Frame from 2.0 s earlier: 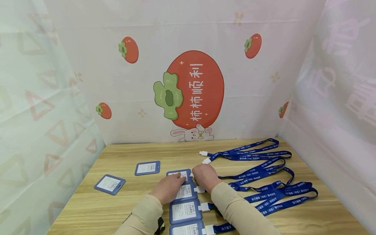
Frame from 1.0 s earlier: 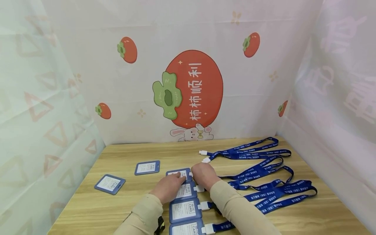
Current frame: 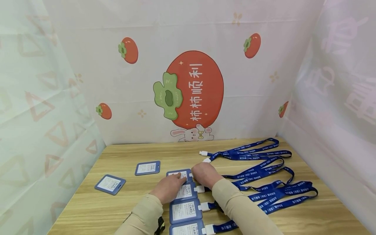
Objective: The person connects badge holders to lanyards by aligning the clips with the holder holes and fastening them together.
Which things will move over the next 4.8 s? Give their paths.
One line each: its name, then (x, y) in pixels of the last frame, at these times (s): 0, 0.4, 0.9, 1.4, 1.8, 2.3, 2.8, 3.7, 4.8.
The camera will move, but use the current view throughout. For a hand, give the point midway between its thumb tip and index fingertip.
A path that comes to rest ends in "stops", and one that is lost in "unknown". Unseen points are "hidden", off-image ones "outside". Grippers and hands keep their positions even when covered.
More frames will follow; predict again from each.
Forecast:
blue lanyard with white clip: (244, 147) (244, 147) (244, 147) (244, 147) (244, 147) (244, 147) (244, 147) (241, 148) (236, 150)
right hand: (194, 178) (194, 178) (194, 177) (193, 176) (194, 174) (206, 165) (203, 167) (198, 167) (194, 167)

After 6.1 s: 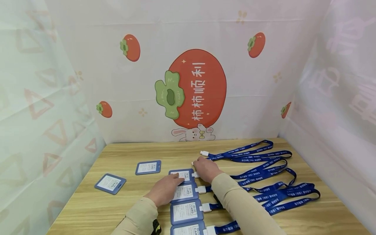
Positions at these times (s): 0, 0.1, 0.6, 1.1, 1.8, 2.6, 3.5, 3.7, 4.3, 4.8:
blue badge holder: (148, 167) (148, 167) (148, 167) (148, 167) (148, 168) (154, 167) (163, 164) (165, 164) (170, 164) (172, 164)
left hand: (177, 184) (177, 184) (177, 184) (176, 184) (153, 174) (154, 175) (164, 172) (166, 172) (171, 171) (173, 172)

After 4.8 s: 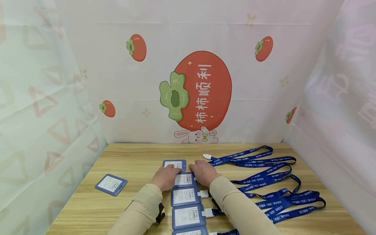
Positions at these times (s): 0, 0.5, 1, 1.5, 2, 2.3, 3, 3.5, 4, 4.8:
blue badge holder: (175, 166) (178, 167) (178, 167) (178, 167) (178, 166) (178, 166) (179, 166) (179, 166) (179, 166) (183, 166)

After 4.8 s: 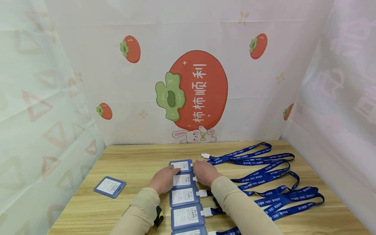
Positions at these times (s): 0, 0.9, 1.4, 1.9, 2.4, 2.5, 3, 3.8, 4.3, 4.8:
blue lanyard with white clip: (254, 161) (254, 161) (254, 161) (254, 160) (251, 160) (251, 160) (247, 159) (242, 160) stops
left hand: (174, 174) (174, 175) (174, 175) (174, 175) (174, 176) (174, 176) (174, 176) (174, 175) (174, 175) (163, 176)
right hand: (192, 170) (194, 170) (195, 166) (200, 161) (199, 165) (198, 165) (195, 165) (189, 162) stops

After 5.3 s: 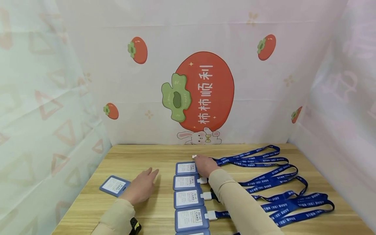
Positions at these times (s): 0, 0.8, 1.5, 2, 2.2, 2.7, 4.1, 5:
blue badge holder: (115, 186) (115, 186) (120, 185) (125, 183) (127, 182) (135, 179) (144, 174) (155, 167)
left hand: (151, 177) (136, 183) (140, 186) (145, 184) (147, 183) (152, 180) (148, 179) (156, 172)

